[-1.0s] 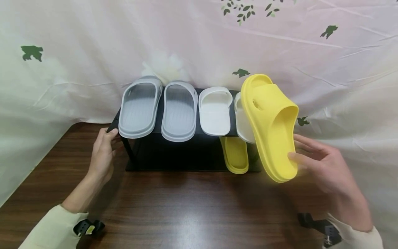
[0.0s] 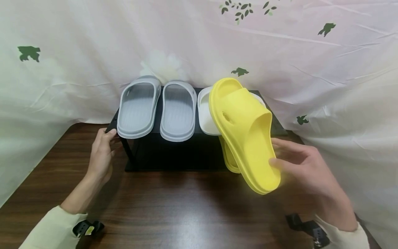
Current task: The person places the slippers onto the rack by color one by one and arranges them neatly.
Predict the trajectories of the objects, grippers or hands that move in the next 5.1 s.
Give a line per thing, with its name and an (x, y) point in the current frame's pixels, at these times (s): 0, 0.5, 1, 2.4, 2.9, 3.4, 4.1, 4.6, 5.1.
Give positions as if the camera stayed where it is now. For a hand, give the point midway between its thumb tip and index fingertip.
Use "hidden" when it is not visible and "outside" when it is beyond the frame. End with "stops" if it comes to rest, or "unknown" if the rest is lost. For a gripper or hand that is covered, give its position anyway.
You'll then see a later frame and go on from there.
yellow slipper: (244, 136) (230, 144) (217, 157) (224, 178) (220, 175) (218, 170) (215, 162) (212, 156) (211, 151)
right hand: (273, 152) (259, 159) (246, 168) (252, 183) (247, 179) (243, 176) (236, 171) (232, 162) (228, 156)

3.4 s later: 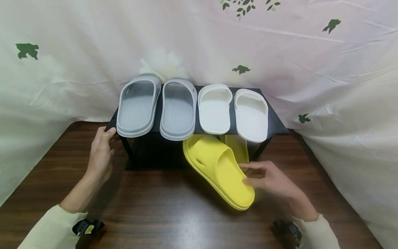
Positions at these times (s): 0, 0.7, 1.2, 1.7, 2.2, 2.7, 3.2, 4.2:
yellow slipper: (218, 169) (215, 161) (212, 155) (211, 150) (210, 146) (208, 146) (204, 146) (202, 148)
right hand: (243, 175) (236, 170) (232, 162) (228, 155) (226, 150) (223, 148) (218, 149) (216, 150)

